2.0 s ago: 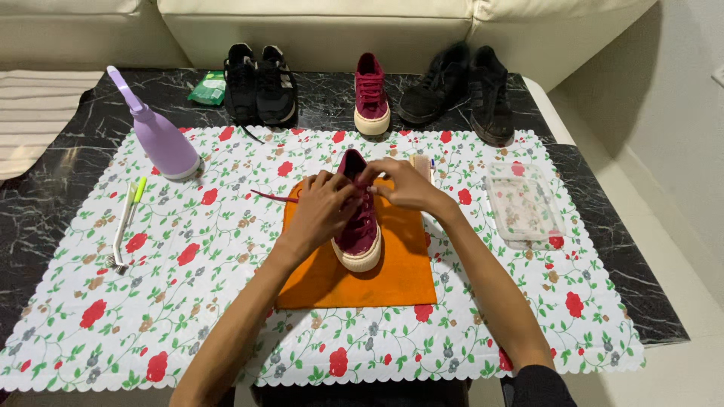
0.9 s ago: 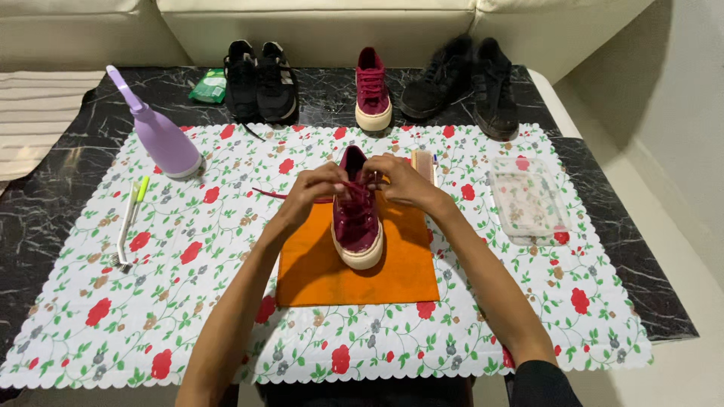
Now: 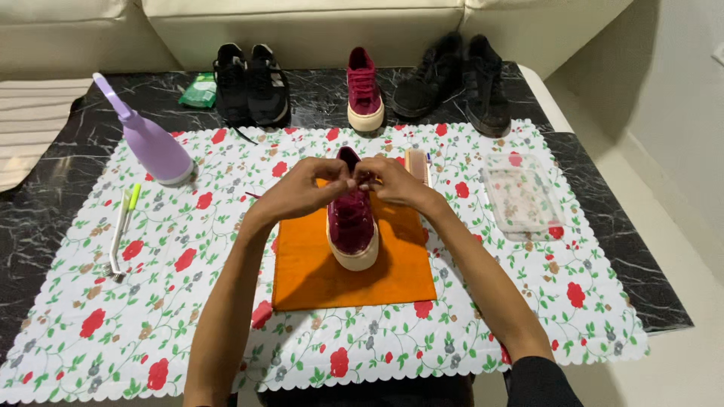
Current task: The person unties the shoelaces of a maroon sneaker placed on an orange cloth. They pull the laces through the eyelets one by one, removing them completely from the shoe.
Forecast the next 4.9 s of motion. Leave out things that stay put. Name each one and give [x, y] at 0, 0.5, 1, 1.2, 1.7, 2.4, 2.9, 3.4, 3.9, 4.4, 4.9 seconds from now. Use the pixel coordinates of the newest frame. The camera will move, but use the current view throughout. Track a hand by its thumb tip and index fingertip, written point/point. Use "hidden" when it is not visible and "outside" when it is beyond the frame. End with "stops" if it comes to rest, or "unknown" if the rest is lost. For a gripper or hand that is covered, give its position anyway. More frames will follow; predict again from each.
maroon shoelace: [352, 197] [357, 204] [348, 207] [342, 203] [357, 207] [340, 205] [353, 207] [328, 212] [342, 216] [341, 215] [344, 207]
left hand: [351, 185]/[349, 191] [364, 204]/[355, 192] [354, 192]/[351, 194] [325, 183]/[333, 171] [358, 200]/[358, 182] [314, 195]/[315, 187] [359, 203]/[361, 194] [284, 194]/[281, 193] [325, 207]/[321, 213] [335, 186]/[325, 193] [330, 198]/[322, 208]
right hand: [359, 189]/[354, 180] [367, 190]/[353, 183] [362, 192]/[350, 186] [359, 191]/[351, 185] [364, 193]/[356, 185] [357, 192]/[350, 183] [364, 190]/[354, 183] [356, 193]/[346, 182] [341, 202]/[342, 199] [343, 204]/[342, 199] [350, 194]/[354, 185]

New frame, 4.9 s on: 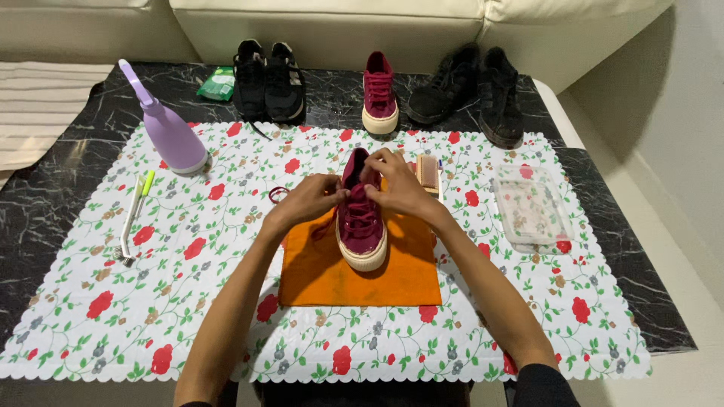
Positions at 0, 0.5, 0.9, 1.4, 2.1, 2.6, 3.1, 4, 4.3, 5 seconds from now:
left hand: [346, 194]/[338, 203] [336, 193]/[331, 204] [338, 193]/[334, 205] [337, 194]/[331, 205] [339, 195]/[332, 205] [338, 194]/[330, 204] [340, 193]/[334, 204] [349, 194]/[342, 190] [351, 184]/[344, 186] [359, 201]/[356, 186]
right hand: [366, 191]/[370, 182] [379, 160]/[379, 160] [348, 196]/[347, 191] [369, 168]/[364, 151] [352, 184]/[349, 177] [376, 163]/[379, 161] [355, 186]/[359, 183] [365, 179]/[357, 153] [355, 190]/[359, 186] [379, 173]/[368, 150]

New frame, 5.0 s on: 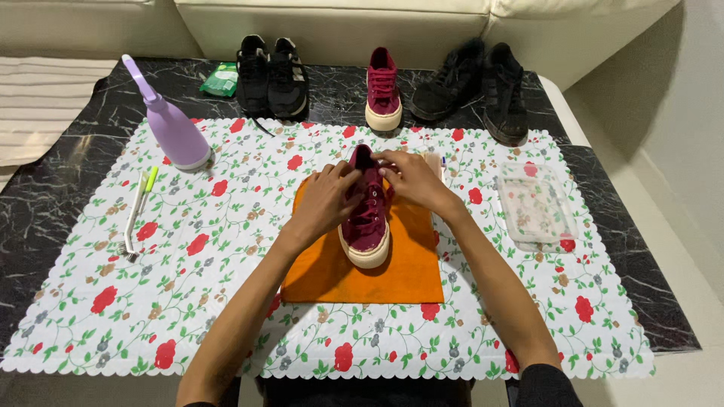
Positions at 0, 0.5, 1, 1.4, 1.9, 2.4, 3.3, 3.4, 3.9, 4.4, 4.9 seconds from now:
maroon shoelace: [365, 208] [364, 211] [371, 199] [384, 156] [379, 154] [362, 166] [348, 168] [347, 168] [347, 191] [362, 208] [361, 210]
left hand: [362, 197]/[359, 182] [364, 201]/[352, 201] [378, 191]/[366, 187] [368, 157]/[375, 146] [375, 150]/[380, 155] [374, 142]/[375, 150] [343, 140]/[345, 135] [335, 141]/[337, 136] [293, 184]/[308, 153] [366, 192]/[365, 192] [365, 194]/[361, 198]
right hand: [382, 170]/[371, 146] [374, 181]/[369, 182] [374, 186]/[356, 161] [392, 152]/[391, 147] [388, 147]/[386, 140] [371, 175]/[374, 144] [364, 184]/[364, 176] [364, 178]/[365, 172] [380, 205]/[375, 199] [374, 207]/[371, 196] [374, 194]/[370, 194]

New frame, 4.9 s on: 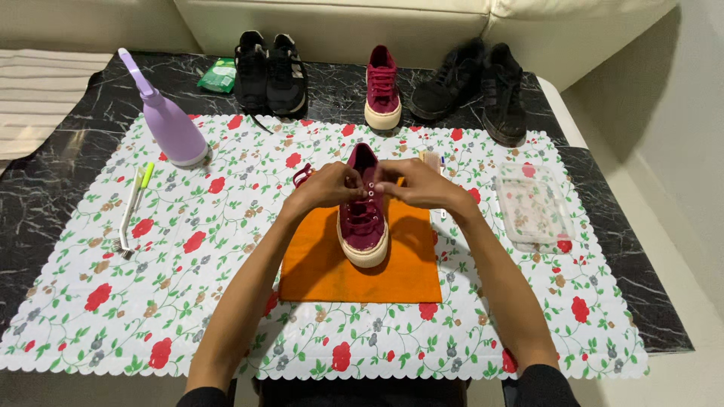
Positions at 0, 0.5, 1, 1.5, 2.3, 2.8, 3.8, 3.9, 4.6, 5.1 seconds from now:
maroon shoelace: [361, 209] [366, 208] [366, 215] [373, 208] [371, 210] [389, 197] [390, 192] [384, 204] [377, 213] [392, 210]
right hand: [374, 194]/[370, 193] [383, 203]/[388, 209] [375, 208]/[386, 208] [385, 194]/[374, 191] [385, 203]/[366, 185] [383, 178]/[380, 173] [387, 170]/[384, 167] [380, 177]/[375, 172] [387, 203]/[389, 203] [426, 200]/[441, 201]

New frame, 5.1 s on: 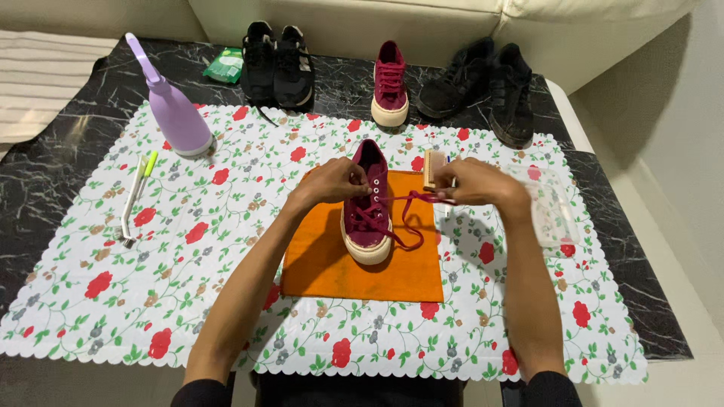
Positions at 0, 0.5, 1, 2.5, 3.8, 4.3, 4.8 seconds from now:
maroon shoelace: [398, 208] [380, 218] [381, 215] [370, 224] [356, 202] [366, 181] [334, 191]
left hand: [370, 190]/[363, 196] [369, 191]/[364, 195] [370, 190]/[364, 196] [363, 238]/[372, 214] [364, 140]/[369, 155] [376, 196]/[376, 174] [328, 179]/[326, 184]
right hand: [433, 199]/[448, 201] [386, 206]/[387, 200] [392, 204]/[396, 203] [380, 236]/[383, 239] [390, 218]/[375, 206] [384, 168]/[382, 161] [364, 200]/[359, 191]

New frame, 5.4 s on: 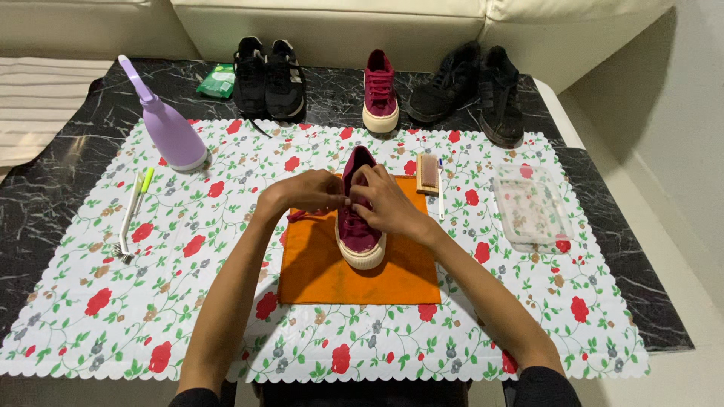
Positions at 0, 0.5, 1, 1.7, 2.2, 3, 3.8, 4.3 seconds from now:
maroon shoelace: [344, 215] [349, 214] [354, 207] [350, 212] [360, 195] [353, 204] [354, 209] [358, 202]
left hand: [348, 202]/[337, 206] [337, 205]/[332, 209] stops
right hand: [357, 207]/[355, 201] [352, 205]/[353, 193] [373, 175]/[371, 169] [349, 204]/[355, 199] [391, 157]/[393, 153] [367, 178]/[353, 158] [361, 174]/[359, 155] [374, 173]/[376, 165]

